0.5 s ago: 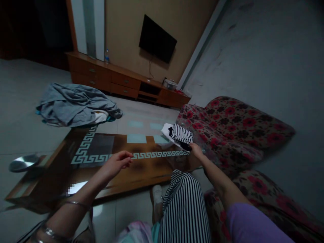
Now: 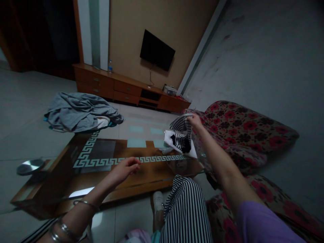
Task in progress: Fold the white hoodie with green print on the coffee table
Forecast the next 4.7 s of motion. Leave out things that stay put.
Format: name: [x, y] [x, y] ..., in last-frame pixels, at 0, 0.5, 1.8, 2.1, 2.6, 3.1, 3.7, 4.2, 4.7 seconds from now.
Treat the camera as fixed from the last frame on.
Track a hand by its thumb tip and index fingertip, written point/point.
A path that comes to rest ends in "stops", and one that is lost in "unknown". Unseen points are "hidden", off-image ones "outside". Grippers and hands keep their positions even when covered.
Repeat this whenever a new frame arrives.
black and white striped top: hidden [115, 125] [129, 157] [132, 160] [142, 154] [119, 145] [122, 155] [121, 108] hidden
left hand: [140, 166]/[140, 165] [126, 167]/[128, 165] [103, 159]/[109, 155] [115, 158]/[116, 147] [112, 178]/[118, 176] [24, 154]/[23, 150] [87, 157]/[87, 153] [92, 157]/[95, 154] [97, 159]/[100, 156]

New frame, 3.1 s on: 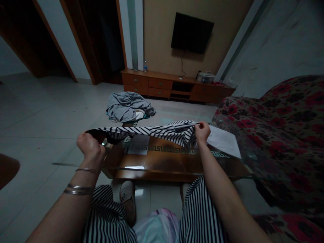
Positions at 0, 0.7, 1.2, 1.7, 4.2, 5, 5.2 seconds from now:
black and white striped top: [152, 132] [155, 141] [153, 99] hidden [127, 98] stops
white hoodie with green print: [223, 141] [223, 141] [223, 141] [223, 141] [163, 146] [189, 155] [197, 157]
left hand: [95, 132]/[95, 130] [128, 139]/[128, 136] [130, 139]/[132, 137] [134, 141]/[136, 139] [107, 133]/[101, 130] [128, 137]/[126, 133] [132, 139]/[131, 136]
right hand: [199, 126]/[199, 124] [175, 146]/[173, 143] [158, 42]/[148, 38] unknown

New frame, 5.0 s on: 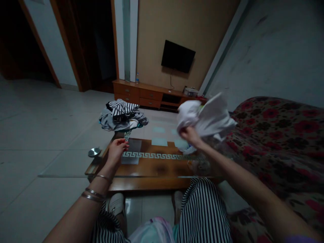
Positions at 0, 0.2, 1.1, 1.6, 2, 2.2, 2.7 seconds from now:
white hoodie with green print: [181, 156] [188, 158] [195, 160] [179, 147] [185, 142] [186, 140] [189, 140]
left hand: [128, 145]/[126, 141] [132, 146]/[129, 144] [152, 170]/[155, 160] [115, 132]/[109, 127] [139, 145]/[138, 142] [153, 153]/[152, 151] [156, 168]/[158, 165]

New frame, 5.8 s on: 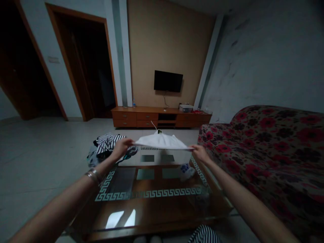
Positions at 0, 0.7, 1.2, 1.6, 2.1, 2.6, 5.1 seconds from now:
white hoodie with green print: [161, 142] [161, 170] [173, 190] [196, 202] [198, 192] [197, 192] [178, 180]
left hand: [132, 143]/[134, 143] [131, 205]/[136, 204] outside unknown

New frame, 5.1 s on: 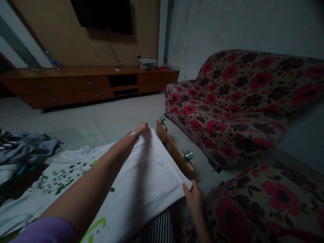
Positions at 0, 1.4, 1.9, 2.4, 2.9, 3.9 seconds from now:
white hoodie with green print: [119, 186] [129, 186] [107, 201] outside outside outside
right hand: [184, 182]/[185, 183] [175, 177]/[175, 168] [167, 182]/[170, 171] [147, 198]/[148, 185] [44, 223]/[48, 217] outside

